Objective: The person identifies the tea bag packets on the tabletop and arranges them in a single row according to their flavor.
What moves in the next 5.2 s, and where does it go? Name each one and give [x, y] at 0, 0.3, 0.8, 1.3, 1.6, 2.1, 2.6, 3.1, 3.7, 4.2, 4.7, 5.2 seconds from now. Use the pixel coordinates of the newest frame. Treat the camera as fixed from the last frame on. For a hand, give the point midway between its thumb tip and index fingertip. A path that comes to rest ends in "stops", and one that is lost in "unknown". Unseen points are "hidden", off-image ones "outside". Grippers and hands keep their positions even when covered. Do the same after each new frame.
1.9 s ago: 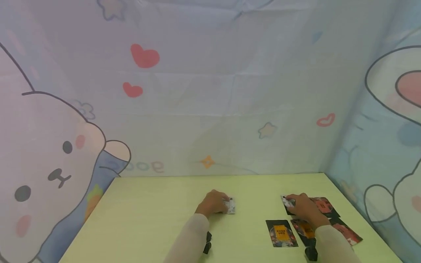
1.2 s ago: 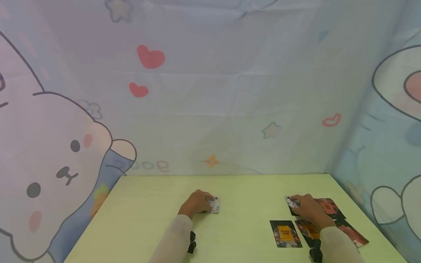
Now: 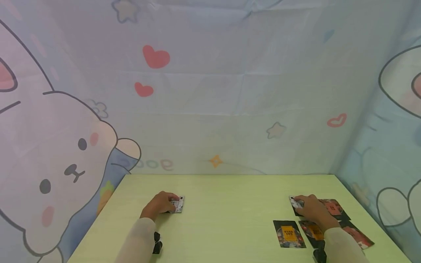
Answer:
white and black tea packet: [173, 205] [165, 205] stops
white and black tea packet: [302, 206] [302, 206] [302, 206] [299, 206] [292, 206] [280, 206] [262, 205] [240, 206] [218, 207] [203, 207] [193, 207] [187, 208]
left hand: [177, 200] [170, 201] [167, 201] stops
right hand: [289, 200] [289, 200] [289, 199] [286, 200] [280, 200] [268, 200] [251, 200] [230, 200] [209, 201] [196, 201] [187, 201] [181, 201]

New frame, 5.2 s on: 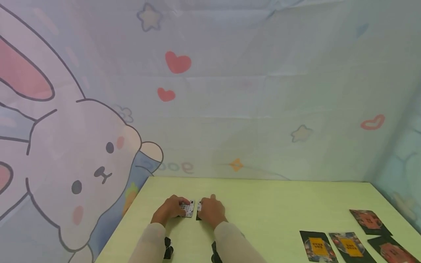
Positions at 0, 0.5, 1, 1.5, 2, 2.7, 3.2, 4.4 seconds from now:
dark tea packet with orange label: [318, 246] [318, 246] [318, 246] [318, 246] [318, 246] [319, 245] [318, 245] [310, 240]
right hand: [202, 205] [200, 204] [214, 202] [251, 208] [286, 226] [300, 237] [300, 238] [292, 234]

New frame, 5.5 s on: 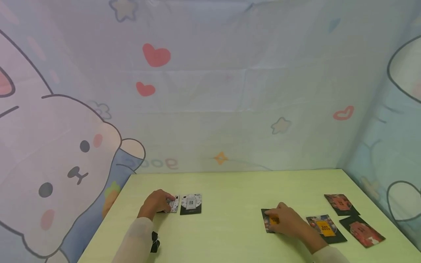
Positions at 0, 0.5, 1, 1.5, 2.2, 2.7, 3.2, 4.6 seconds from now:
dark tea packet with orange label: [276, 221] [263, 215] [251, 210] [242, 208] [227, 205] [223, 204] [220, 203] [215, 203]
right hand: [260, 215] [250, 210] [239, 206] [231, 204] [218, 201] [213, 201] [210, 199] [210, 194]

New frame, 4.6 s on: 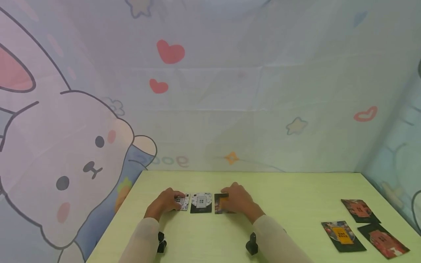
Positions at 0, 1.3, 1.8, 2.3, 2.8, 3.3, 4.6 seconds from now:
floral tea packet with orange label: [343, 236] [343, 236] [342, 236] [344, 237] [337, 233] [324, 227] [285, 212]
right hand: [220, 194] [319, 220] [322, 226] [324, 228] [318, 225] [307, 219] [273, 206]

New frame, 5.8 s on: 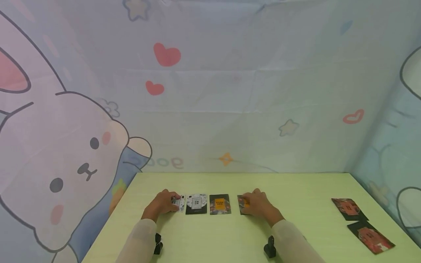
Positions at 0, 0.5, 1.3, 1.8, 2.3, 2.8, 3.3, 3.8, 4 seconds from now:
right hand: [239, 199] [234, 198] [233, 197] [242, 193] [271, 200] [304, 207] [335, 217] [350, 228] [350, 228]

